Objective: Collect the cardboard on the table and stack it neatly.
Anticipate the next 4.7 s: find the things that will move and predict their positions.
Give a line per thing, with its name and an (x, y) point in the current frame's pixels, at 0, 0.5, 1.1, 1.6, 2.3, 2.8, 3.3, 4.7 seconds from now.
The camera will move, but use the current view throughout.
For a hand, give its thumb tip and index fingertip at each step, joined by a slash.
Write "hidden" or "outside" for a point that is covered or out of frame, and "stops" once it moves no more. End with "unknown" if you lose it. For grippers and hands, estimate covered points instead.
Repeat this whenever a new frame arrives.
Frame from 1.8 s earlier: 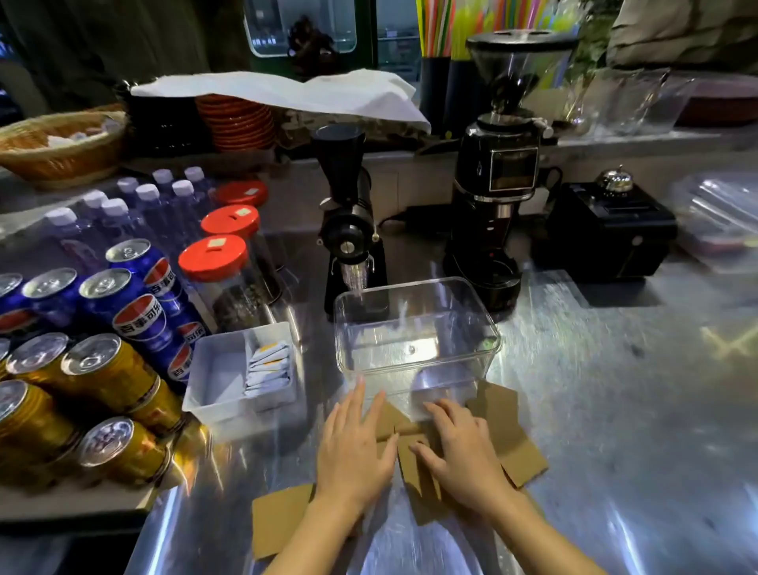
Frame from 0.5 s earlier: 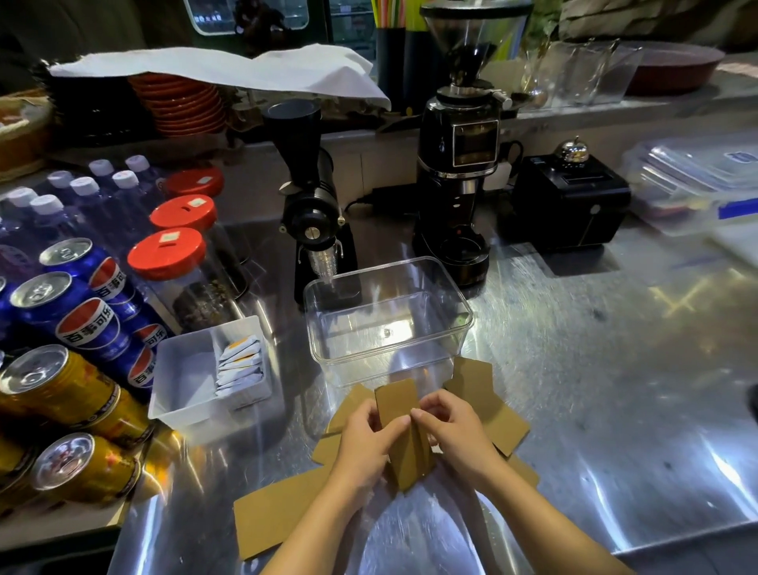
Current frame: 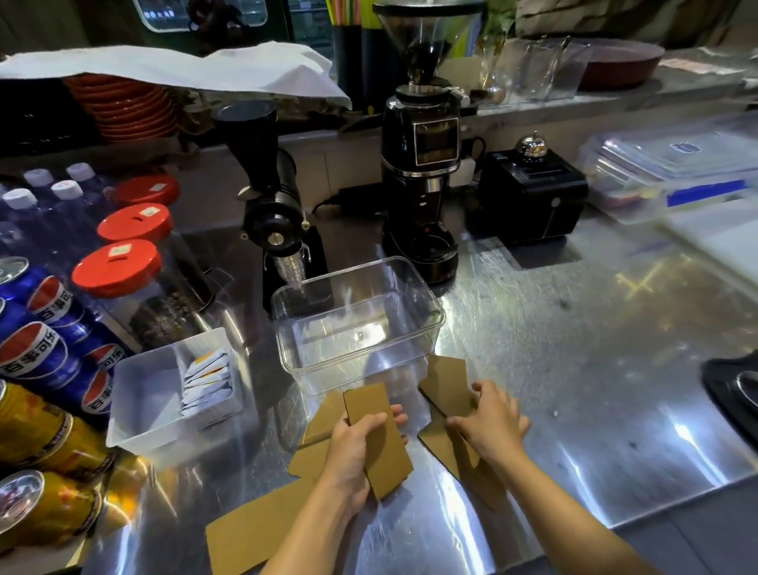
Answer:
bunch of brown cardboard sleeves: (379, 439) (382, 445) (386, 443) (394, 447) (414, 458) (399, 458) (392, 454) (241, 530)
brown cardboard sleeve: (456, 417) (443, 403) (425, 446) hidden hidden hidden hidden hidden
brown cardboard sleeve: (462, 462) (462, 462) (462, 462) (486, 467) (496, 460) hidden hidden hidden
brown cardboard sleeve: (448, 377) (448, 377) (448, 377) (448, 377) (448, 377) (448, 388) (442, 401) hidden
left hand: (388, 415)/(389, 405) (392, 412)/(394, 413) (394, 415)/(407, 409) (396, 411)/(387, 388) (423, 415)/(410, 386) (398, 412)/(391, 405) (389, 407)/(389, 406) (234, 476)/(226, 454)
right hand: (447, 412)/(473, 382) (450, 397)/(459, 388) (419, 417)/(428, 414) (451, 464)/(473, 442) (427, 413)/(433, 421) (426, 411)/(472, 399) (456, 413)/(465, 404) (315, 449)/(361, 388)

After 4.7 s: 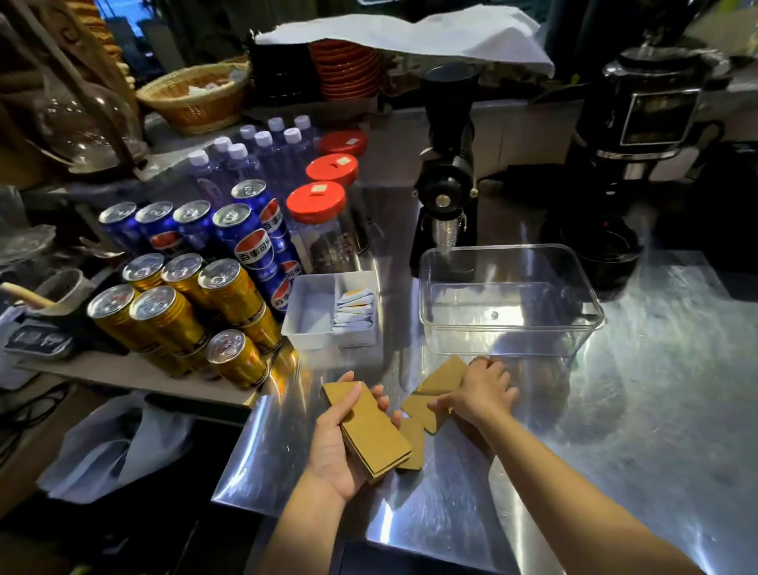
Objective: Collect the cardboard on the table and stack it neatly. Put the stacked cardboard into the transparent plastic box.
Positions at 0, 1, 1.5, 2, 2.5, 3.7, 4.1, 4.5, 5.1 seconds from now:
bunch of brown cardboard sleeves: (367, 428) (474, 423) (482, 447) (518, 416) (526, 420) (519, 387) (413, 385) (372, 434) (383, 431)
brown cardboard sleeve: (443, 378) (498, 421) hidden hidden hidden hidden hidden hidden hidden
flat stack of brown cardboard sleeves: (409, 445) (409, 445) (409, 445) (409, 445) (409, 445) (409, 445) (409, 445) (409, 445) (375, 458)
left hand: (369, 387)/(364, 369) (477, 384)/(500, 397) (504, 446)/(525, 424) (502, 441)/(503, 422) (501, 395)/(506, 406) (479, 381)/(480, 359) (375, 375)/(380, 363) (336, 432)/(341, 426) (375, 436)/(368, 432)
right hand: (427, 400)/(482, 364) (499, 374)/(502, 368) (493, 412)/(488, 375) (547, 419)/(552, 398) (554, 394)/(556, 415) (561, 402)/(561, 383) (449, 395)/(448, 386) (410, 433)/(406, 429) (398, 431)/(420, 441)

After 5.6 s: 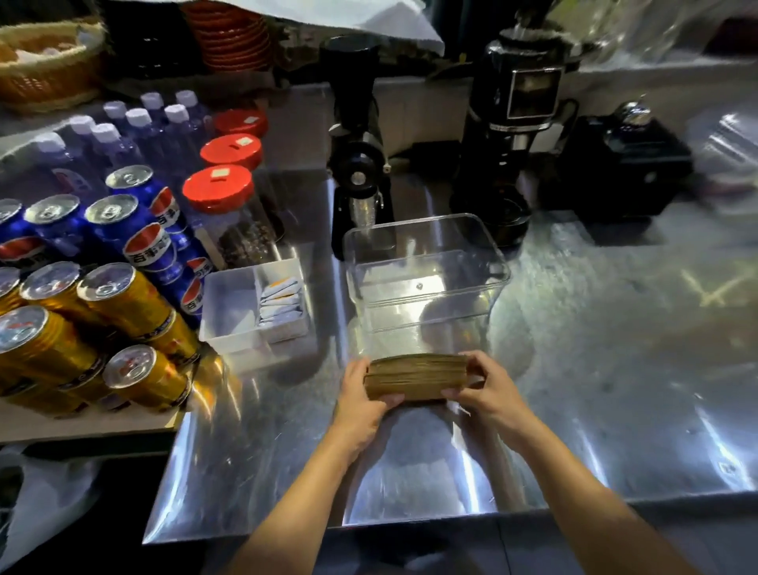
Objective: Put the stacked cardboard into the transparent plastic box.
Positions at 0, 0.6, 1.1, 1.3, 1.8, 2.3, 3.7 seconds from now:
bunch of brown cardboard sleeves: (415, 377) (418, 384) (414, 387) (411, 389) (420, 386) (421, 364) (412, 263)
left hand: (402, 395)/(388, 364) (387, 353)/(401, 358) (397, 363)/(399, 366) (403, 420)/(385, 369) (391, 410)/(388, 376) (384, 382)/(385, 350) (386, 265)/(387, 262)
right hand: (441, 396)/(447, 367) (443, 351)/(438, 362) (443, 349)/(437, 363) (445, 354)/(438, 368) (445, 412)/(454, 352) (456, 375)/(458, 341) (438, 261)/(436, 259)

